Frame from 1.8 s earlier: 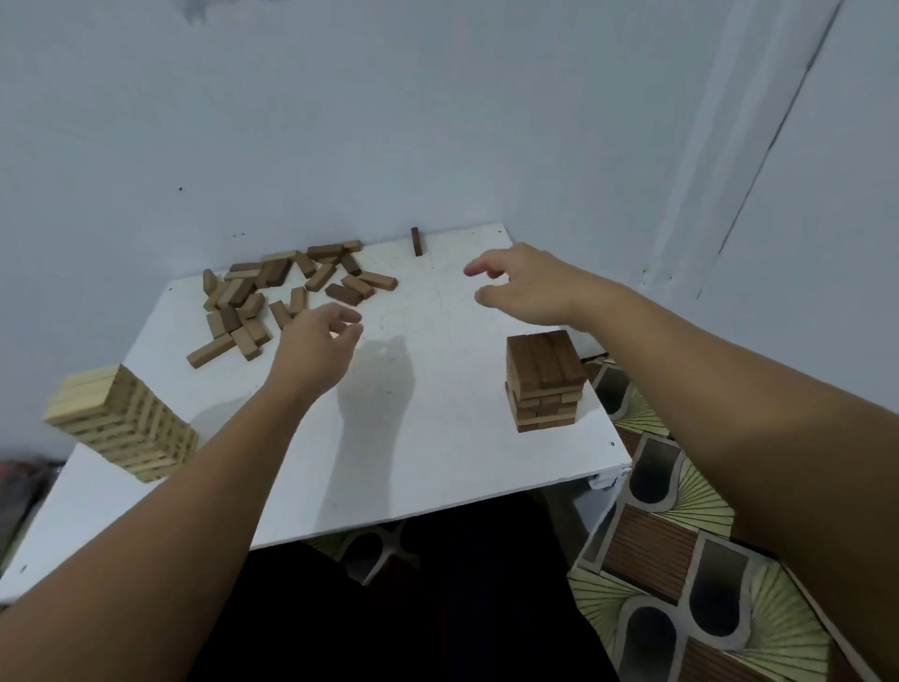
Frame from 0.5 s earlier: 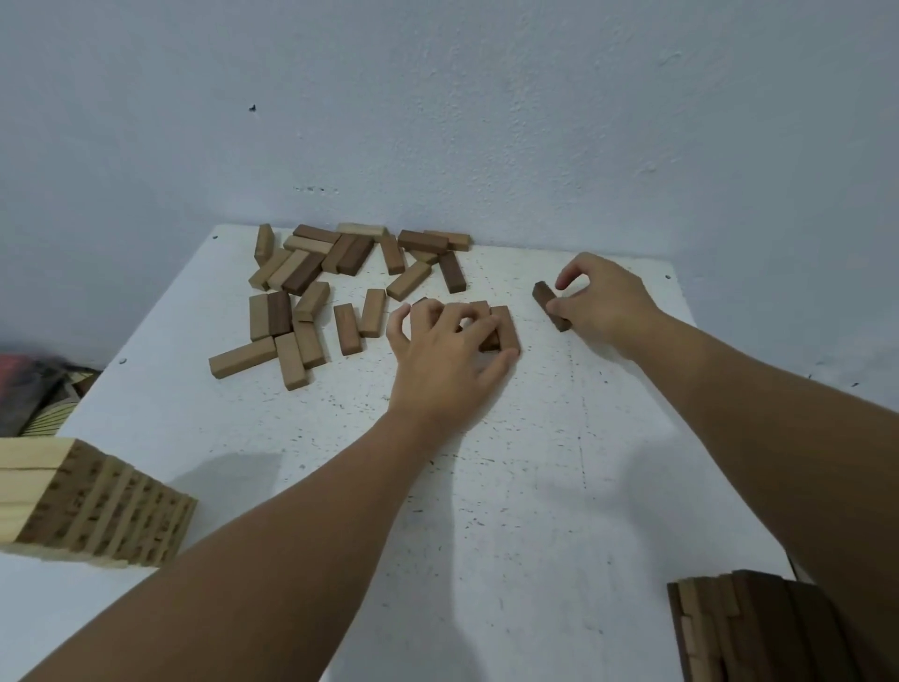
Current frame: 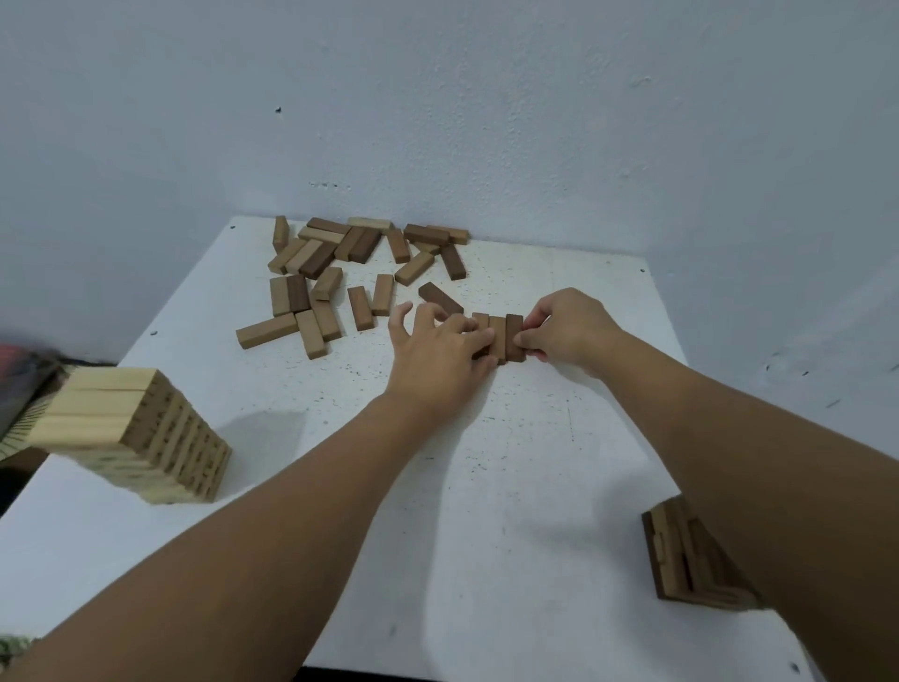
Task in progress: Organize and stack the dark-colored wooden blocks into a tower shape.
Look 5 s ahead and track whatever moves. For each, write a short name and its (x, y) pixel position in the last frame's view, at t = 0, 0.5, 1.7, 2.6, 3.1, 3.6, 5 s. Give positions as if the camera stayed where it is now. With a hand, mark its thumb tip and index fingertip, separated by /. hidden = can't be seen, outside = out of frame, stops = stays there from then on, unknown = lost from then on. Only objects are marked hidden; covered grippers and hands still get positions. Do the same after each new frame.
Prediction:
dark brown wooden block: (514, 337) (457, 504) (425, 560) (423, 557) stops
brown wooden block: (497, 337) (435, 488) (423, 525) stops
brown wooden block: (480, 326) (418, 472) (421, 503) stops
left hand: (496, 347)/(493, 340) (445, 538)/(436, 464) (411, 572)/(388, 463) (403, 561)/(387, 477) (402, 561)/(384, 476) (406, 573)/(386, 481) (394, 583)/(390, 456)
right hand: (521, 341)/(527, 337) (466, 499)/(479, 505) (483, 502)/(472, 437) (474, 494)/(467, 440) (473, 497)/(463, 439) (484, 503)/(480, 437) (451, 569)/(454, 450)

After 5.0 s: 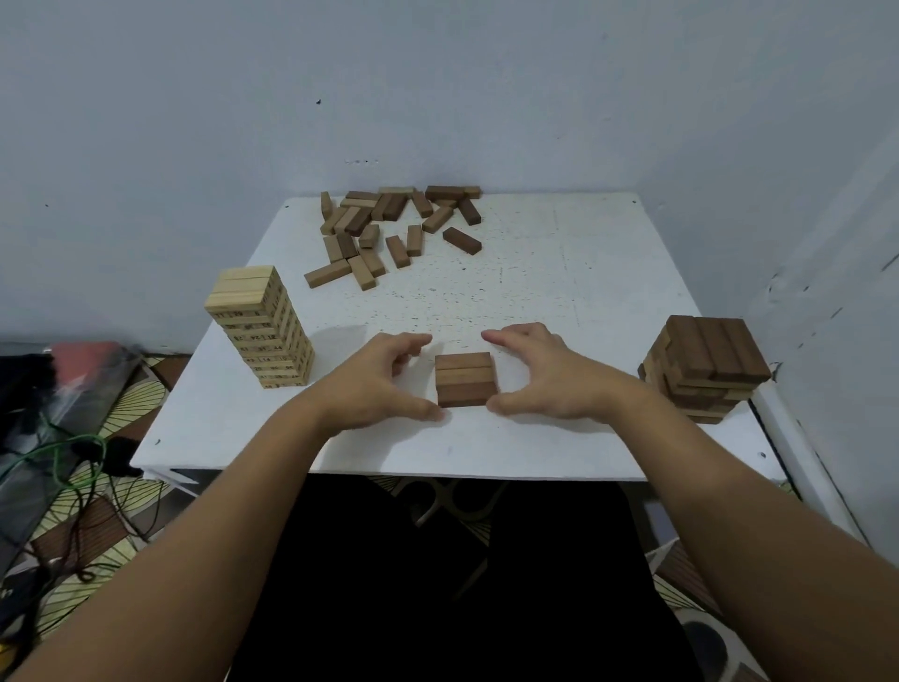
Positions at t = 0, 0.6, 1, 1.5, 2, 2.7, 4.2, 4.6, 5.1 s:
dark brown wooden block: (466, 395) (468, 367) (610, 315) (726, 349) (720, 353) (715, 352) (733, 355) stops
brown wooden block: (465, 377) (467, 347) (609, 292) (725, 328) (719, 334) (714, 333) (728, 333) stops
brown wooden block: (464, 361) (466, 331) (606, 271) (722, 311) (718, 317) (715, 317) (723, 316) (720, 315) (715, 317)
left hand: (447, 414)/(435, 341) (448, 381)/(445, 321) (586, 334)/(580, 262) (702, 356)/(701, 301) (715, 366)/(691, 308) (697, 266)/(669, 268) (723, 289)/(793, 323) (731, 287)/(766, 313) (577, 232)/(580, 252)
right hand: (488, 404)/(482, 330) (494, 382)/(482, 316) (645, 334)/(626, 255) (764, 368)/(747, 291) (755, 373)/(734, 301) (809, 302)/(768, 284) (796, 315)/(744, 292) (788, 316)/(742, 293) (827, 219)/(788, 192)

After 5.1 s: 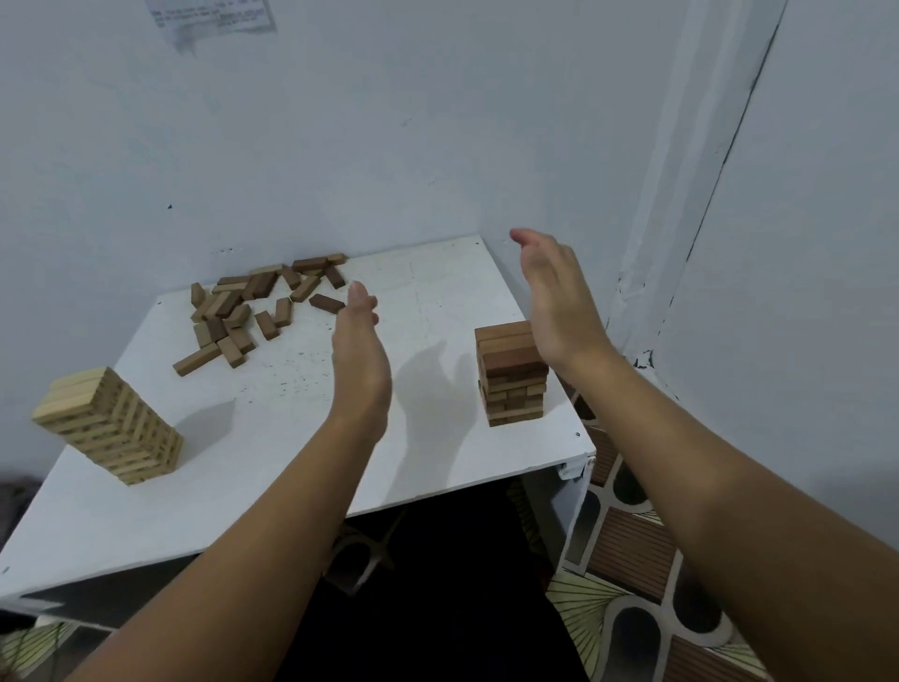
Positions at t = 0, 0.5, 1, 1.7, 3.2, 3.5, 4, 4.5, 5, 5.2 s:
dark brown wooden block: (326, 304) (326, 304) (318, 301) (313, 368) (339, 417) stops
tan wooden block: (242, 339) (242, 339) (237, 337) (294, 374) (321, 425) stops
tan wooden block: (230, 352) (230, 352) (219, 342) (278, 376) (301, 423) (301, 425) stops
left hand: (358, 288)/(384, 301) (283, 383)/(263, 362) (254, 347)/(230, 331) (294, 394)/(304, 382) (305, 449)/(306, 434) (305, 452)/(306, 437) (319, 458)/(305, 438) (318, 457)/(305, 439) (294, 422)/(285, 409) (214, 386)/(245, 378)
right hand: (528, 247)/(511, 230) (322, 349)/(323, 324) (307, 331)/(305, 300) (320, 379)/(306, 371) (342, 424)/(346, 398) (341, 427)/(349, 408) (340, 431)/(344, 400) (338, 431)/(343, 406) (352, 397)/(360, 369) (365, 365)/(368, 346)

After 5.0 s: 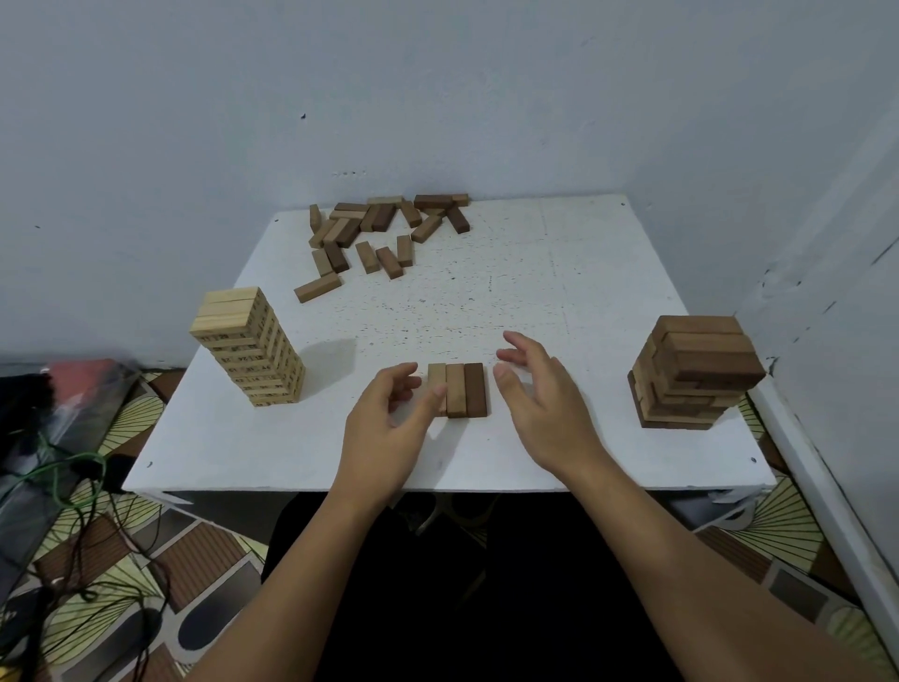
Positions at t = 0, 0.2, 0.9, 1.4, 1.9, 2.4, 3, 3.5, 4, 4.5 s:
dark brown wooden block: (475, 389) (475, 389) (476, 388) (477, 387) (475, 376) (573, 291) (753, 331) (752, 337) (741, 337) (743, 335)
tan wooden block: (455, 389) (455, 389) (455, 388) (457, 389) (455, 377) (546, 292) (724, 331) (722, 338) (709, 336) (708, 333)
tan wooden block: (437, 385) (437, 385) (437, 388) (438, 388) (437, 378) (519, 292) (695, 327) (689, 337) stops
left hand: (438, 381)/(420, 362) (374, 330)/(383, 321) (409, 335)/(421, 330) (455, 421)/(449, 358) (457, 410)/(453, 350) (541, 340)/(539, 260) (724, 370)/(713, 299) (703, 389)/(684, 294) (701, 380)/(681, 312) (713, 386)/(674, 296)
right hand: (501, 365)/(502, 333) (526, 333)/(517, 309) (488, 337)/(493, 317) (466, 420)/(464, 353) (463, 408)/(459, 347) (559, 331)/(548, 253) (738, 368)/(723, 291) (748, 377)/(725, 285) (732, 372)/(717, 306) (745, 366)/(724, 279)

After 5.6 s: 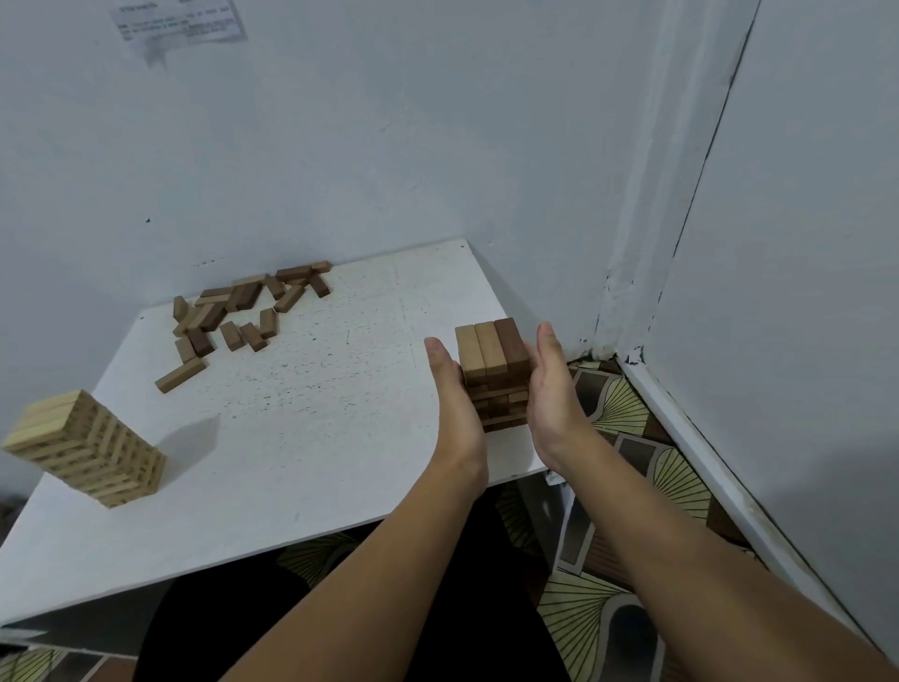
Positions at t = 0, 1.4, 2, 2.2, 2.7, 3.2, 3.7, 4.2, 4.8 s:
tan wooden block: (268, 322) (268, 322) (268, 322) (268, 322) (268, 322) (274, 330) (326, 406) (339, 443) (330, 449)
reddish brown wooden block: (253, 336) (253, 336) (253, 336) (253, 336) (253, 336) (258, 339) (307, 420) (328, 429) (323, 430)
tan wooden block: (232, 336) (232, 336) (232, 336) (232, 336) (225, 332) (243, 337) (290, 410) (322, 416) (317, 416)
left hand: (437, 335)/(498, 339) (442, 316)/(501, 338) (324, 341)/(301, 317) (270, 367)/(246, 349) (243, 350)/(227, 333) (254, 349)/(263, 356) (299, 441)/(306, 423) (327, 455)/(315, 452) (271, 406)/(277, 392)
right hand: (544, 330)/(489, 345) (540, 314)/(503, 313) (402, 247)/(401, 239) (298, 300)/(308, 284) (275, 346)/(265, 321) (277, 350)/(262, 343) (330, 434)/(309, 431) (346, 413)/(341, 393) (341, 373)/(348, 363)

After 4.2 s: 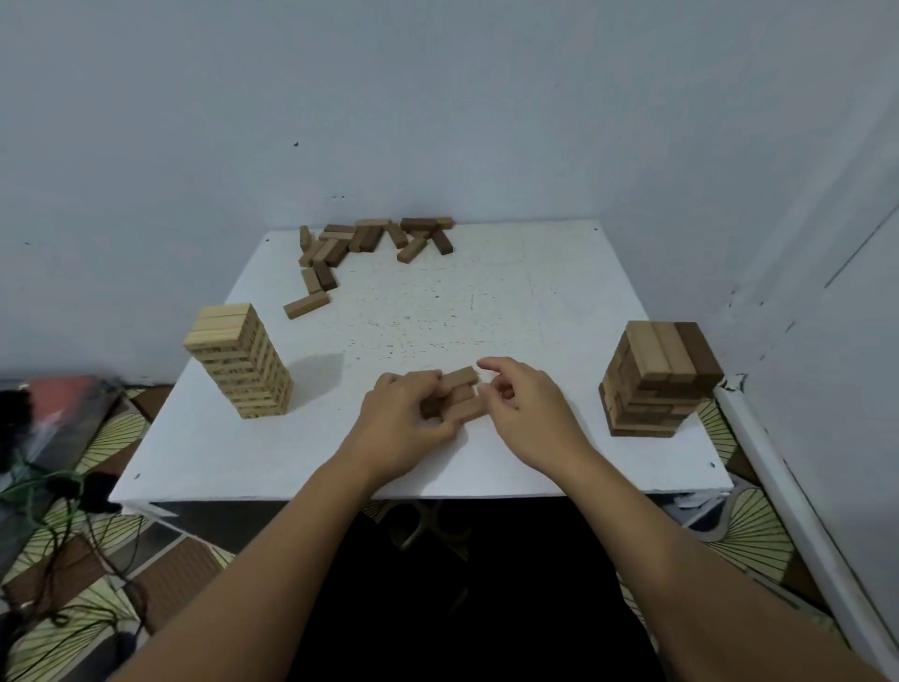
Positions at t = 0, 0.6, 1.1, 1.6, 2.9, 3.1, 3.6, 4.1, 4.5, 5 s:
left hand: (459, 419)/(445, 413) (427, 361)/(416, 345) (426, 366)/(434, 352) (448, 427)/(425, 365) (447, 424)/(423, 387) (451, 421)/(428, 385) (381, 325)/(407, 329) (403, 331)/(430, 339) (435, 431)/(425, 357) (441, 420)/(437, 367)
right hand: (485, 383)/(478, 360) (494, 341)/(488, 331) (474, 355)/(476, 334) (475, 413)/(483, 352) (495, 401)/(490, 399) (496, 402)/(487, 400) (503, 352)/(493, 329) (485, 356)/(480, 333) (473, 416)/(472, 350) (474, 415)/(467, 363)

